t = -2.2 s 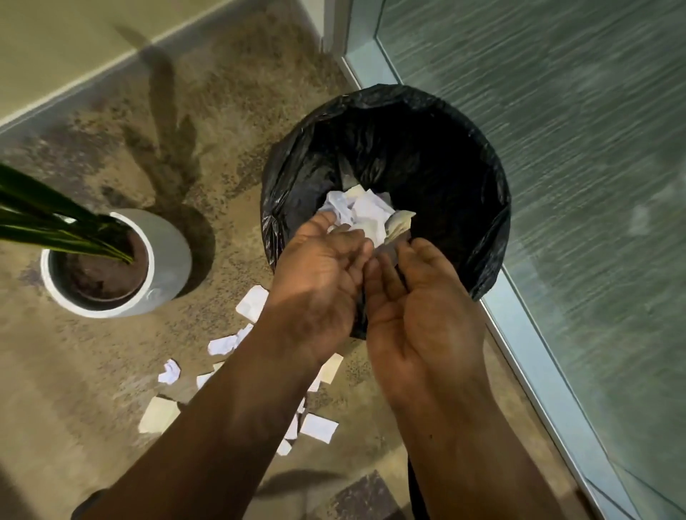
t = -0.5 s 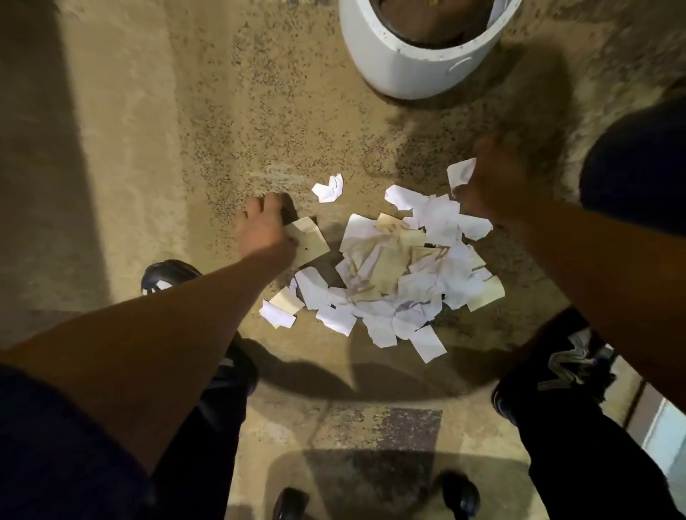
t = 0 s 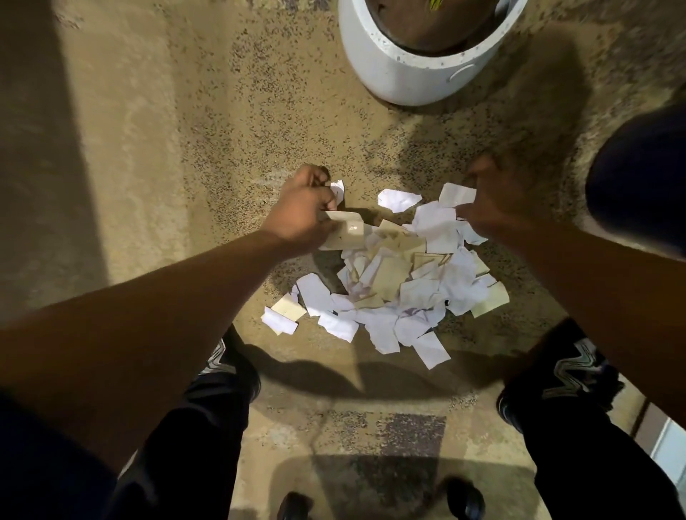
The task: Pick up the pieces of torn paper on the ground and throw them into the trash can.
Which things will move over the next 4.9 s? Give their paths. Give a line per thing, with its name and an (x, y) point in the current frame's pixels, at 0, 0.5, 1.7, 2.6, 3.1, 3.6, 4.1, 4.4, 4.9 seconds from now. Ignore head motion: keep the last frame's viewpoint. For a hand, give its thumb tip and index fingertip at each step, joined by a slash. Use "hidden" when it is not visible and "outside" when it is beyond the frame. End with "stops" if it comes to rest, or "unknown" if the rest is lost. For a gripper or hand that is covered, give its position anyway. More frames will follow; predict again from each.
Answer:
bunch of torn white and cream paper: (386, 214) (390, 217) (397, 229) (383, 271) (434, 261) (669, 228) outside outside outside
left hand: (336, 226)/(332, 219) (323, 209)/(339, 194) (387, 207)/(399, 191) (379, 279)/(383, 274) (466, 263)/(467, 249) outside outside outside outside
right hand: (458, 220)/(475, 173) (438, 229)/(442, 222) (437, 234)/(433, 206) (399, 262)/(403, 253) (543, 250)/(565, 211) outside outside outside outside

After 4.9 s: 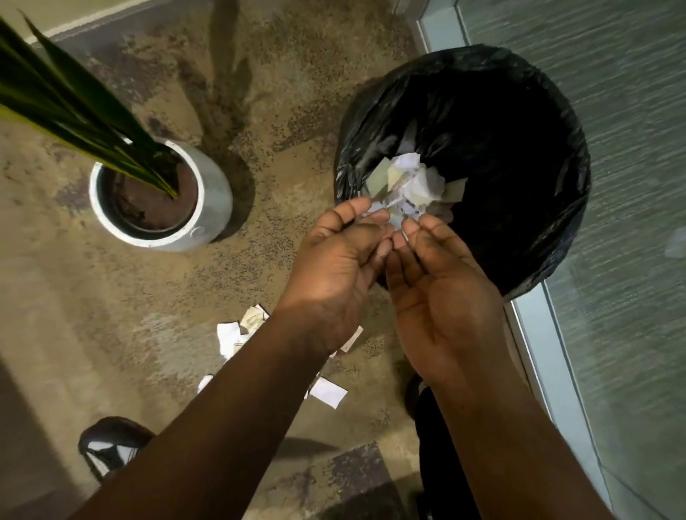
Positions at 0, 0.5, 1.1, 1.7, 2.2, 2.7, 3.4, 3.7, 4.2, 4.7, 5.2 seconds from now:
bunch of torn white and cream paper: hidden (232, 356) (239, 364) (239, 362) (246, 361) (252, 357) (273, 314) (277, 311) (327, 286) (417, 213) (410, 216)
left hand: (372, 234)/(365, 208) (199, 365)/(195, 354) (201, 427)/(188, 402) (214, 417)/(211, 414) (204, 405)/(212, 390) (206, 403)/(209, 401) (228, 351)/(226, 352) (224, 347)/(226, 340) (263, 304)/(278, 276) (401, 208)/(391, 176) (434, 175)/(470, 180)
right hand: (403, 239)/(401, 218) (267, 348)/(262, 342) (256, 349)/(232, 316) (235, 343)/(234, 339) (233, 345)/(234, 342) (234, 342)/(236, 340) (254, 308)/(261, 299) (258, 317)/(257, 313) (310, 308)/(298, 296) (468, 227)/(454, 210) (508, 212)/(499, 202)

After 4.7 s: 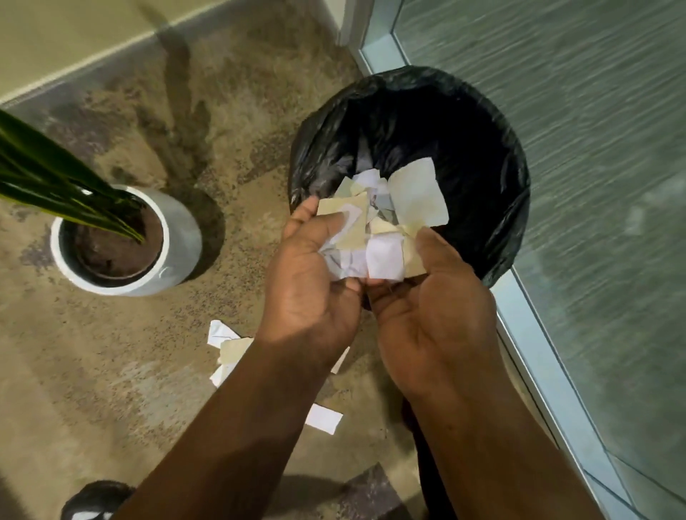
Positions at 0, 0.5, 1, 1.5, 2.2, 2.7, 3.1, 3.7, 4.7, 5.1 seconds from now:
bunch of torn white and cream paper: (381, 225) (375, 229) (377, 202) stops
bunch of torn white and cream paper: hidden hidden hidden (242, 378) (260, 370) (257, 359) (256, 353) (246, 351) (244, 341) (238, 376)
left hand: (349, 221)/(338, 193) (374, 187)/(409, 187) (355, 190)/(386, 207) (221, 318)/(230, 302) (238, 403)/(222, 385) (186, 459)/(185, 441) (212, 426)/(210, 429) (206, 395)/(205, 392) (209, 388)/(206, 392) (216, 402)/(206, 406)
right hand: (414, 232)/(399, 218) (448, 213)/(438, 204) (429, 224)/(421, 213) (277, 314)/(263, 307) (286, 367)/(289, 341) (264, 357)/(262, 351) (257, 346)/(258, 335) (248, 343)/(248, 331) (233, 340)/(241, 334) (237, 377)/(234, 372)

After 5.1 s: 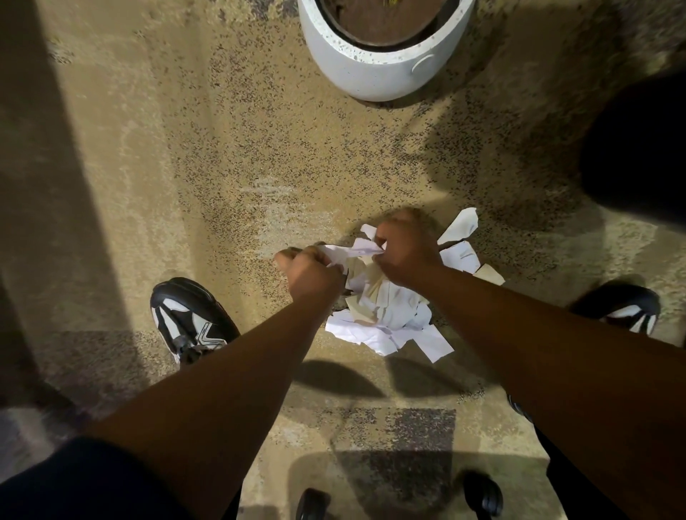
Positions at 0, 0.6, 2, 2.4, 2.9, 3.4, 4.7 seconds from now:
bunch of torn white and cream paper: (356, 253) (360, 243) outside outside stops
bunch of torn white and cream paper: hidden hidden hidden hidden hidden (417, 269) (388, 267)
left hand: (340, 269)/(333, 268) (348, 258)/(345, 239) outside outside outside (376, 242)/(354, 210) (366, 289)/(370, 283)
right hand: (379, 256)/(380, 248) (374, 245)/(375, 236) outside outside outside (477, 254)/(480, 241) (404, 288)/(392, 253)

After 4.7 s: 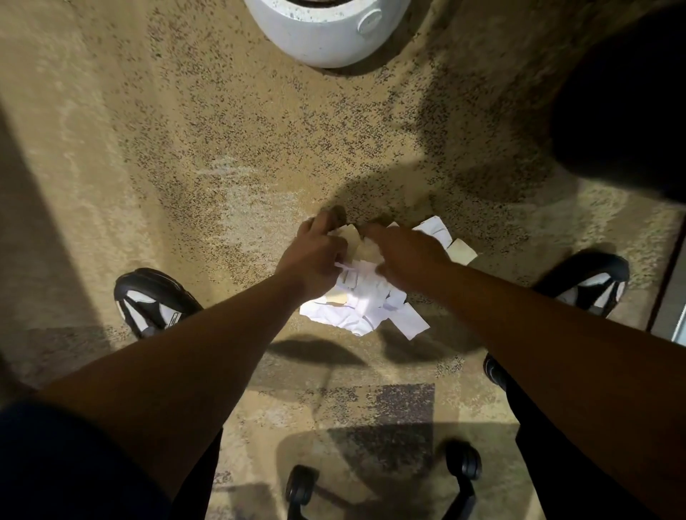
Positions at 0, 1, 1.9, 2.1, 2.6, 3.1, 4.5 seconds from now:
bunch of torn white and cream paper: (357, 247) (338, 204) outside outside outside outside outside
left hand: (337, 270)/(341, 264) (278, 204)/(268, 188) outside outside outside outside (296, 203)/(285, 167)
right hand: (375, 267)/(362, 231) (405, 212)/(411, 197) outside outside outside outside (352, 206)/(347, 168)

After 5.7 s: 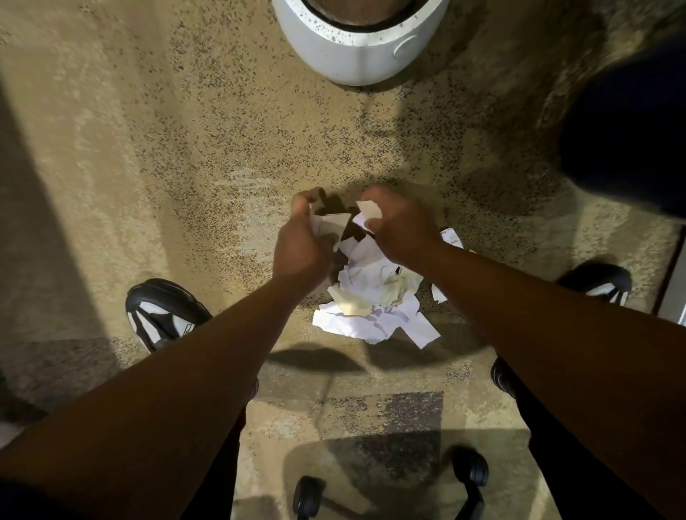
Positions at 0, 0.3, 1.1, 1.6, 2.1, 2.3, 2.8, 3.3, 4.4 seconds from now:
bunch of torn white and cream paper: (348, 225) (380, 253) (393, 248) (556, 172) outside outside outside outside hidden
pile of torn white and cream paper: (375, 300) (375, 300) (375, 300) (375, 300) (375, 300) (375, 300) (375, 300) (375, 300) (387, 272)
left hand: (331, 235)/(323, 208) (362, 273)/(357, 262) (356, 254)/(355, 225) outside outside outside outside outside (372, 257)/(361, 228)
right hand: (373, 216)/(370, 197) (415, 245)/(414, 238) (446, 244)/(454, 225) outside outside outside outside outside (432, 273)/(438, 267)

